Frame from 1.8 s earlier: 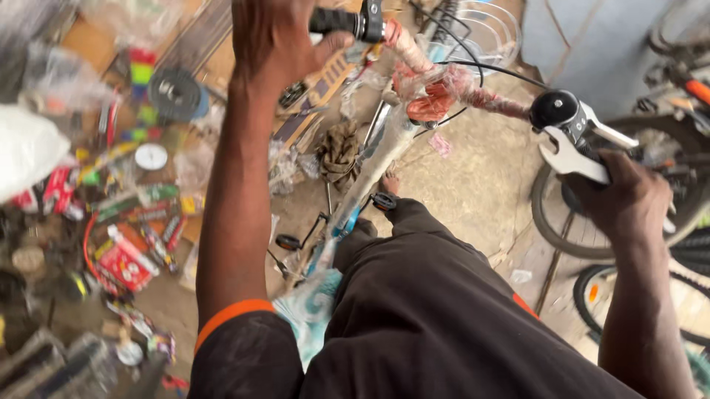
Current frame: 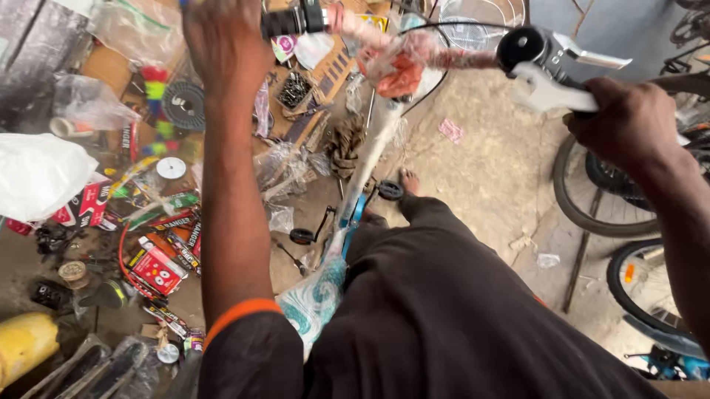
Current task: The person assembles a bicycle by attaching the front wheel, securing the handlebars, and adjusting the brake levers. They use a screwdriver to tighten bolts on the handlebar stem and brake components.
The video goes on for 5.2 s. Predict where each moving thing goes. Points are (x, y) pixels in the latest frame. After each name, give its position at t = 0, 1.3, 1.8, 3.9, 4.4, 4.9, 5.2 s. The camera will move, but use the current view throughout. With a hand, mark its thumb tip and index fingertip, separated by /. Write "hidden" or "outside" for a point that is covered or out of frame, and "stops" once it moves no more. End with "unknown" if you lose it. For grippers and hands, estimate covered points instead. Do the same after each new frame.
blue bicycle wrapped in plastic: (364, 166) (363, 209) (353, 226) hidden (327, 191) stops
large double open-ended wrench: (582, 102) hidden hidden (421, 218) (455, 231) (483, 196) (445, 157)
green-handled screwdriver: hidden hidden hidden (382, 208) (342, 272) (307, 194) (323, 180)
left hand: (241, 25)/outside (222, 114)/(205, 96) (257, 208)/(230, 203) unknown
right hand: (579, 115)/(583, 96) (522, 237)/(547, 203) (532, 241)/(540, 214) (403, 207)/(403, 207) (463, 244)/(457, 239) (475, 204)/(464, 186) (442, 161)/(430, 162)

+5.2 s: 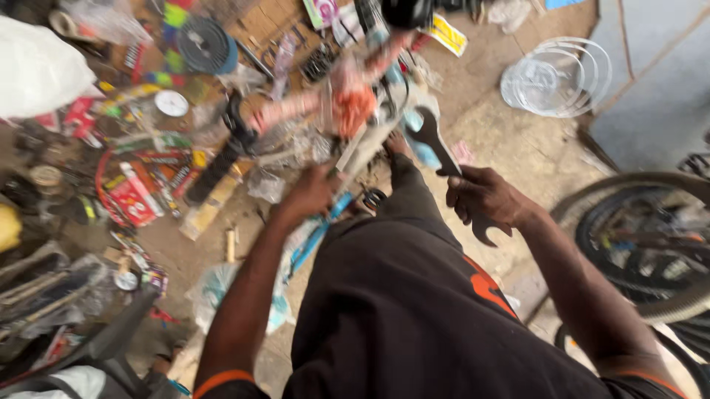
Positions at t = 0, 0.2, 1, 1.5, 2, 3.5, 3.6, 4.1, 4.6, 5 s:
large double open-ended wrench: (455, 175) (440, 157) (435, 145) (429, 153) (427, 150) (416, 148) (419, 148) (410, 155) (395, 167) (398, 159)
green-handled screwdriver: (338, 166) (345, 183) (361, 181) (364, 185) (367, 186) (364, 173) (358, 173) stops
left hand: (344, 176)/(344, 166) (352, 171)/(363, 169) (374, 179)/(374, 184) (377, 190)/(376, 196) (381, 191)/(380, 194) (383, 180)/(377, 183) (381, 182)/(374, 186) (380, 183)/(374, 187) (375, 180)/(366, 183) (377, 184)/(368, 183)
right hand: (452, 178)/(440, 176) (436, 157)/(432, 167) (441, 151)/(434, 155) (414, 149)/(419, 161) (414, 151)/(424, 161) (407, 148)/(412, 154) (415, 158)/(414, 160) (417, 175)/(418, 179) (395, 182)/(396, 187) (397, 181)/(398, 187)

